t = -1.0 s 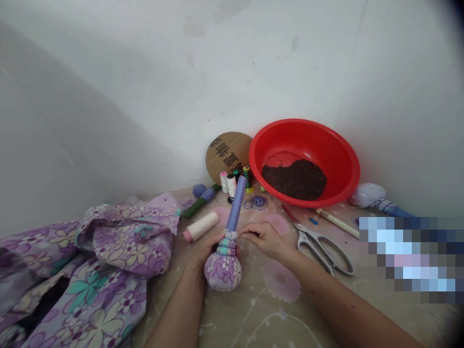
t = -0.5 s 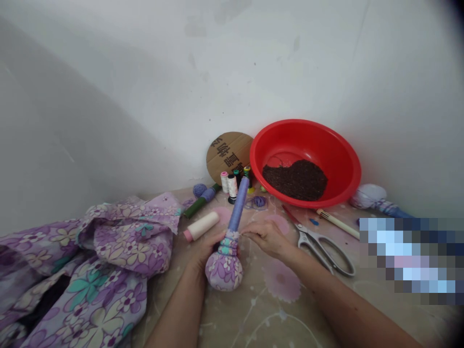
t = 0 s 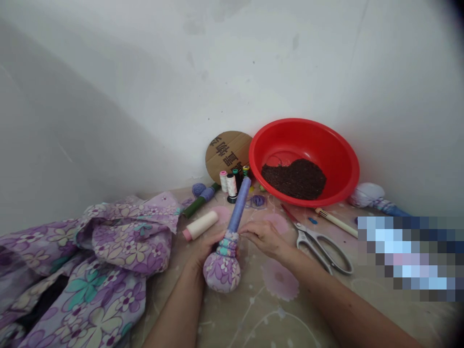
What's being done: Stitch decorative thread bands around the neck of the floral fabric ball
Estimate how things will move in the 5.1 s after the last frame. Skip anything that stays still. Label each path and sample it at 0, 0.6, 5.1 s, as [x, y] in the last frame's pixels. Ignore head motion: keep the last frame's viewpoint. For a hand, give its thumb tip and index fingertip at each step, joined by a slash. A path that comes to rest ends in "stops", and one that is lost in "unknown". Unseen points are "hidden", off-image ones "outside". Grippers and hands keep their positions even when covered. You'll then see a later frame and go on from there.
sewing needle with thread: [239, 234] [238, 234] [282, 194]
right hand: [242, 232]/[237, 236] [240, 235]/[237, 238] [283, 197]/[279, 201]

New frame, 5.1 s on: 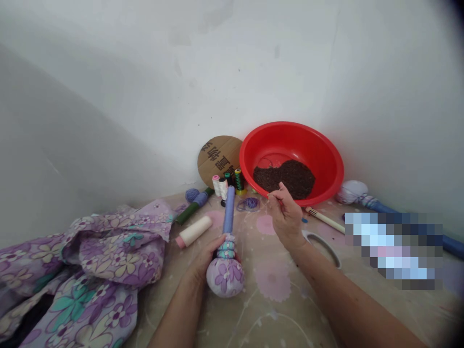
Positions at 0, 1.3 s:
sewing needle with thread: [269, 196] [229, 240]
left hand: [228, 237]/[229, 243] [217, 238]/[225, 237]
right hand: [270, 199]/[267, 203] [233, 241]/[226, 242]

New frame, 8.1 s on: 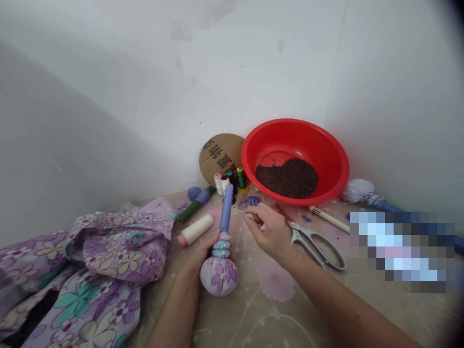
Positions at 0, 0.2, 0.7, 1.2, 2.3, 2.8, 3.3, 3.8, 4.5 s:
sewing needle with thread: [244, 213] [237, 223] [230, 236] [237, 230] [226, 242] stops
right hand: [249, 217]/[244, 216] [241, 227]/[234, 225] [233, 240]/[230, 244] [239, 234]/[238, 240] [232, 246]/[222, 243] [232, 244]/[224, 242] [232, 243]/[224, 241] [229, 243]/[225, 245] [228, 245]/[231, 246]

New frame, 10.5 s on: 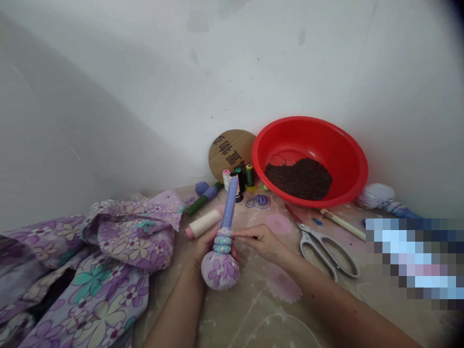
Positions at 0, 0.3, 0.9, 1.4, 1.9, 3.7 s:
right hand: [238, 240]/[229, 235] [239, 239]/[231, 237] [238, 238]/[232, 241] [240, 240]/[231, 239] [240, 240]/[232, 239] [240, 238]/[238, 242]

